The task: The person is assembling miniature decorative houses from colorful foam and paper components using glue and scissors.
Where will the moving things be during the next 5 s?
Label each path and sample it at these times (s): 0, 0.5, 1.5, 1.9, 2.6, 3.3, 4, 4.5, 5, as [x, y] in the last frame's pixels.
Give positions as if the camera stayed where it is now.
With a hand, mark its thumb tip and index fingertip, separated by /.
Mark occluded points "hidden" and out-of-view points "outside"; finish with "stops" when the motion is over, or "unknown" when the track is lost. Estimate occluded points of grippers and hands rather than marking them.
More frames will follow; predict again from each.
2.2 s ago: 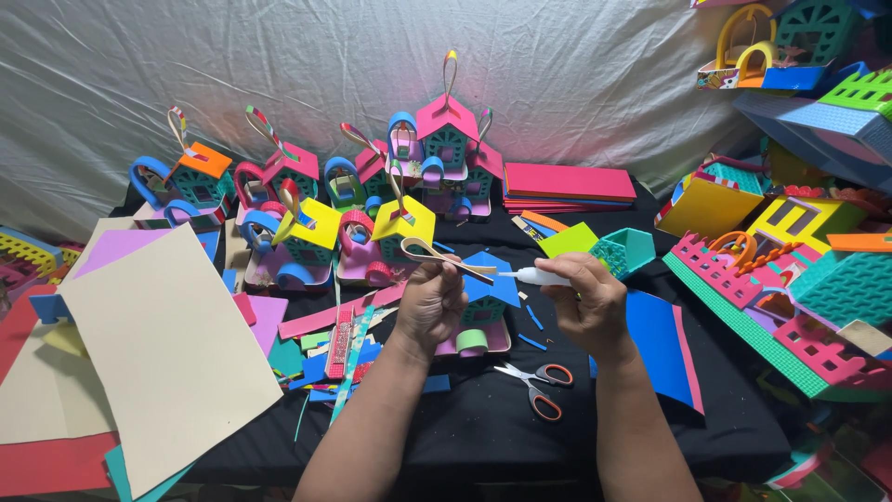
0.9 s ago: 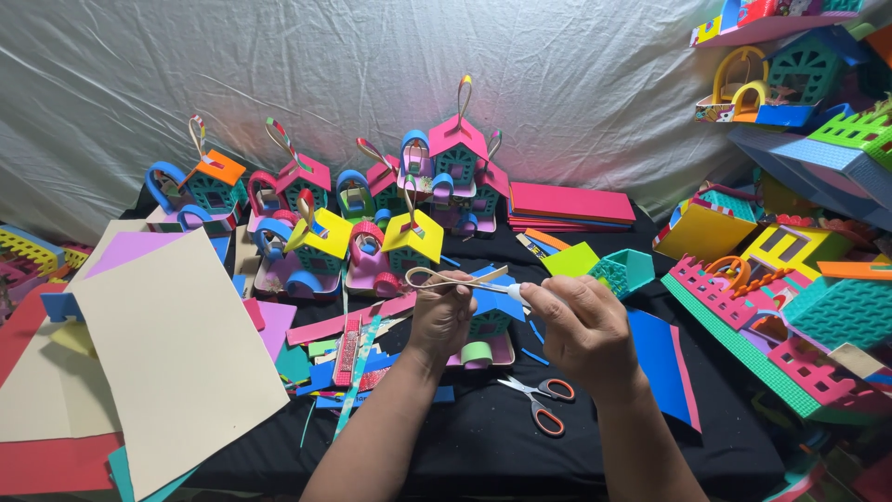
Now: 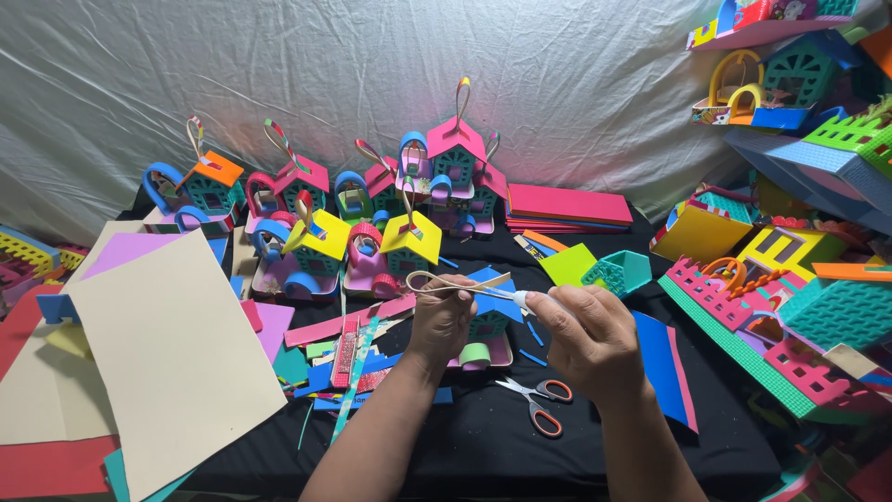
white glue bottle: [523, 298] [538, 308] [554, 299] [553, 298] [553, 301] [562, 293] stops
multicolored foam strip loop: [445, 286] [468, 283] [489, 293] [489, 294] [486, 291] stops
left hand: [470, 286]/[471, 285] [482, 292]/[486, 295] [503, 314]/[476, 316] [502, 313]/[478, 314] [501, 310]/[478, 311] [498, 309]/[475, 310] stops
right hand: [548, 303]/[525, 298] [547, 306]/[529, 301] [535, 308]/[536, 289] [536, 307]/[537, 289] [536, 309]/[536, 292] [547, 297]/[549, 284] stops

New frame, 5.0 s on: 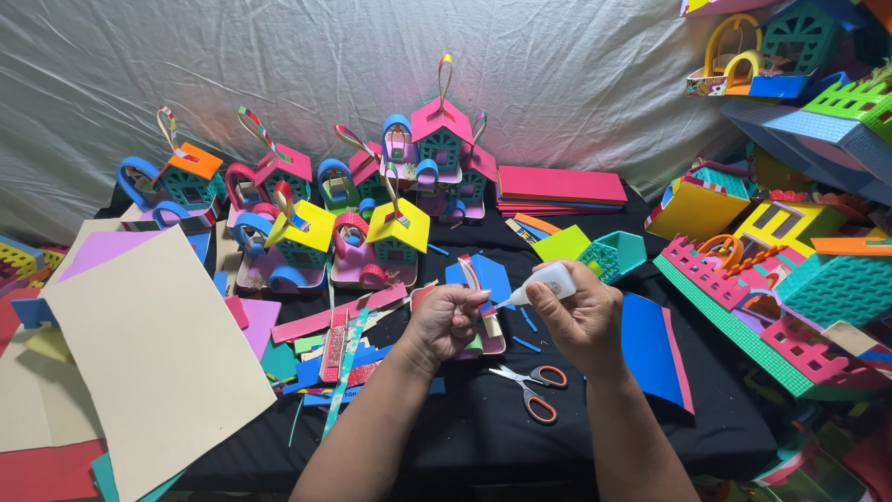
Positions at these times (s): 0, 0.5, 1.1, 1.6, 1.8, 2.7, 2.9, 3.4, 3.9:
white glue bottle: [548, 283] [550, 283] [550, 284] [566, 276] [577, 265] [571, 334] stops
multicolored foam strip loop: [470, 278] [470, 278] [469, 277] [464, 273] stops
left hand: [487, 295]/[467, 299] [488, 295]/[464, 300] [488, 295]/[461, 299] [483, 288]/[457, 295] [475, 278]/[458, 286] [480, 286]/[474, 284] stops
right hand: [535, 286]/[539, 274] [537, 286]/[541, 274] [536, 286]/[538, 276] [554, 273]/[554, 267] [574, 260]/[580, 252] [471, 326]/[492, 283] [461, 322]/[485, 293] [477, 301]/[479, 296] [480, 301]/[477, 299]

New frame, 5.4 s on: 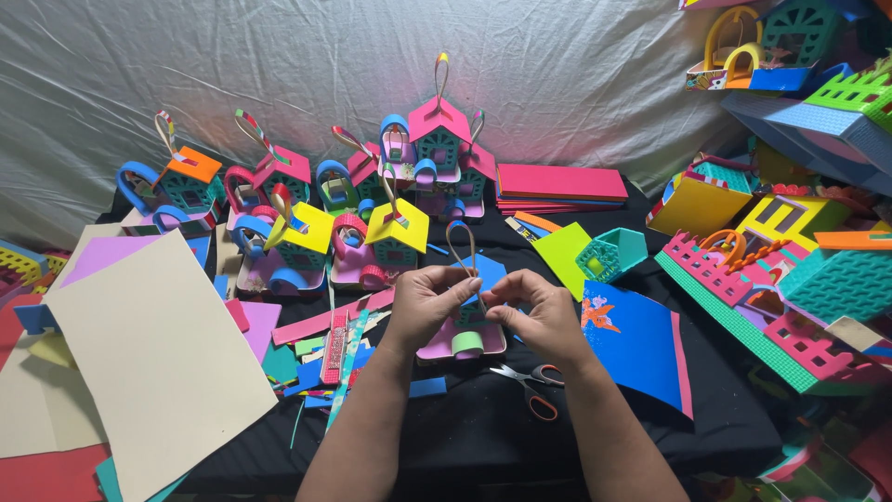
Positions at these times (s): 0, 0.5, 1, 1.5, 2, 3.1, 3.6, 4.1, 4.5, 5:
multicolored foam strip loop: [466, 254] [481, 249] [503, 237] [501, 240] [500, 263] [511, 244] [509, 253] [459, 253] [459, 246] [490, 244]
left hand: [484, 282]/[479, 274] [490, 300]/[486, 265] [489, 288]/[496, 282] [478, 282]/[484, 268] [480, 280]/[483, 270] [475, 273]/[468, 264] [471, 272]/[474, 273] [482, 287]/[468, 262] [486, 277]/[476, 259] [468, 280]/[467, 271]
right hand: [482, 312]/[487, 293] [486, 302]/[494, 275] [490, 285]/[497, 260] [486, 288]/[495, 262] [490, 288]/[495, 259] [500, 265]/[501, 273] [497, 272]/[495, 277] [499, 265]/[500, 271] [494, 261]/[491, 264] [489, 267]/[494, 274]

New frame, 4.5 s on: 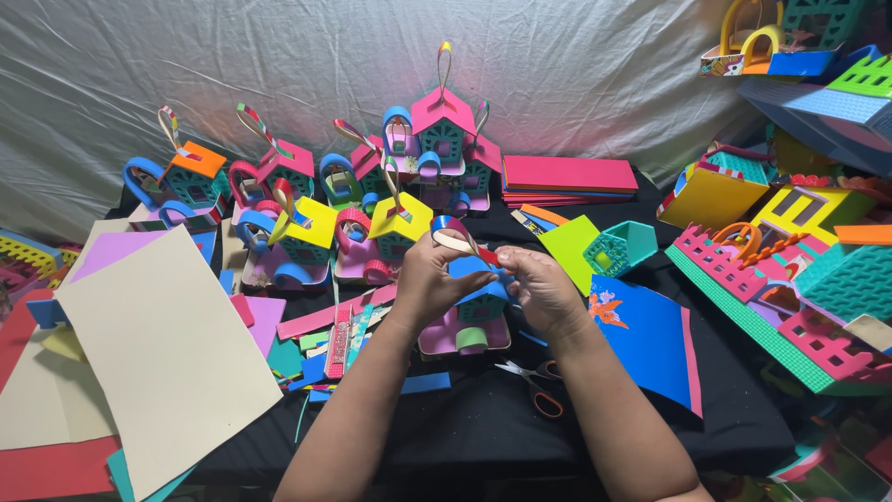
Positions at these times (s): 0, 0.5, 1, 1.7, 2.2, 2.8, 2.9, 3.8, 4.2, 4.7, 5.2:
multicolored foam strip loop: [463, 241] [495, 239] [497, 242] [504, 246] [493, 247] stops
left hand: [491, 273]/[480, 254] [472, 275]/[471, 266] [464, 278]/[465, 270] [464, 277]/[468, 272] [457, 278]/[462, 274] [458, 280]/[462, 276] [457, 280]/[462, 276] [457, 283]/[461, 278] [456, 280]/[461, 276] [453, 278]/[463, 276] [460, 278]/[464, 280]
right hand: [498, 256]/[496, 259] [494, 263]/[498, 270] [492, 266]/[494, 275] [499, 266]/[498, 269] [495, 267]/[494, 272] [495, 269]/[497, 274] [495, 269]/[497, 274] [496, 270]/[494, 275] [497, 269]/[495, 274] [498, 270]/[497, 273] [495, 277]/[503, 280]

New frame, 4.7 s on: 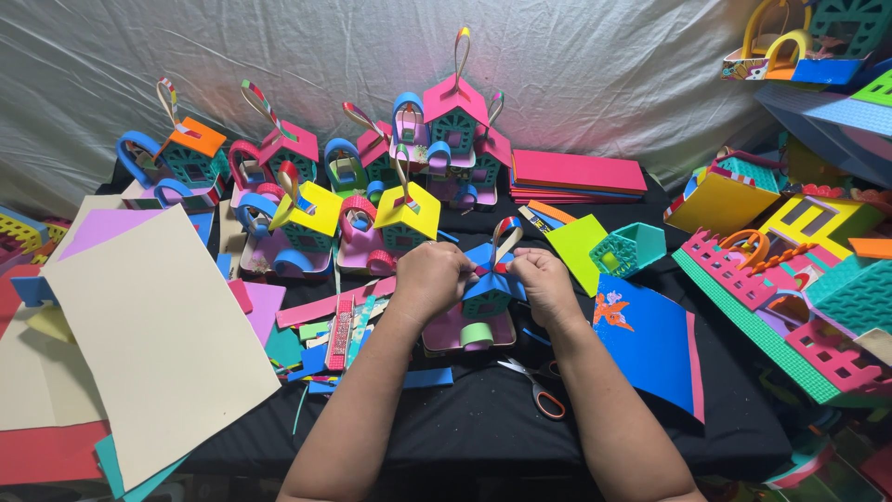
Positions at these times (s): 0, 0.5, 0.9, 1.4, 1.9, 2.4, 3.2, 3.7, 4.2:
right hand: [506, 266]/[504, 270] [502, 273]/[510, 277] [499, 275]/[513, 281] [537, 250]/[527, 243] [500, 259]/[494, 251] [512, 269]/[498, 273] [514, 269]/[499, 276] [534, 271]/[503, 268] [519, 268]/[504, 279]

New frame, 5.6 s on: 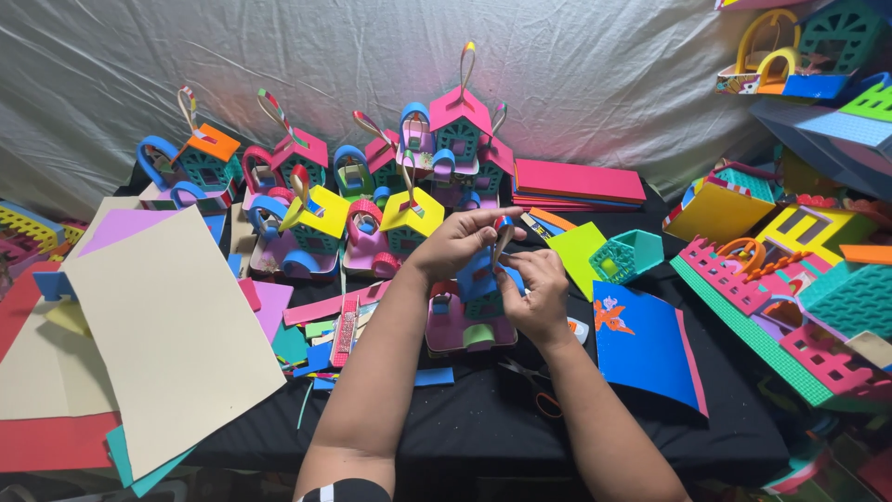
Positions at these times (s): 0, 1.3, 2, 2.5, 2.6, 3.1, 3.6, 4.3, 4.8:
left hand: [497, 234]/[521, 210] [441, 255]/[435, 244] [430, 245]/[439, 243] [436, 244]/[428, 272] [436, 244]/[434, 269] [481, 294]/[480, 280] [481, 290]/[478, 268] [475, 284]/[472, 271] [468, 273]/[460, 257]
right hand: [497, 272]/[497, 261] [528, 255]/[528, 244] [539, 284]/[510, 241] [481, 307]/[500, 241] [477, 305]/[500, 238] [482, 305]/[497, 261] [484, 298]/[496, 262] [484, 295]/[503, 269] [505, 278]/[512, 264]

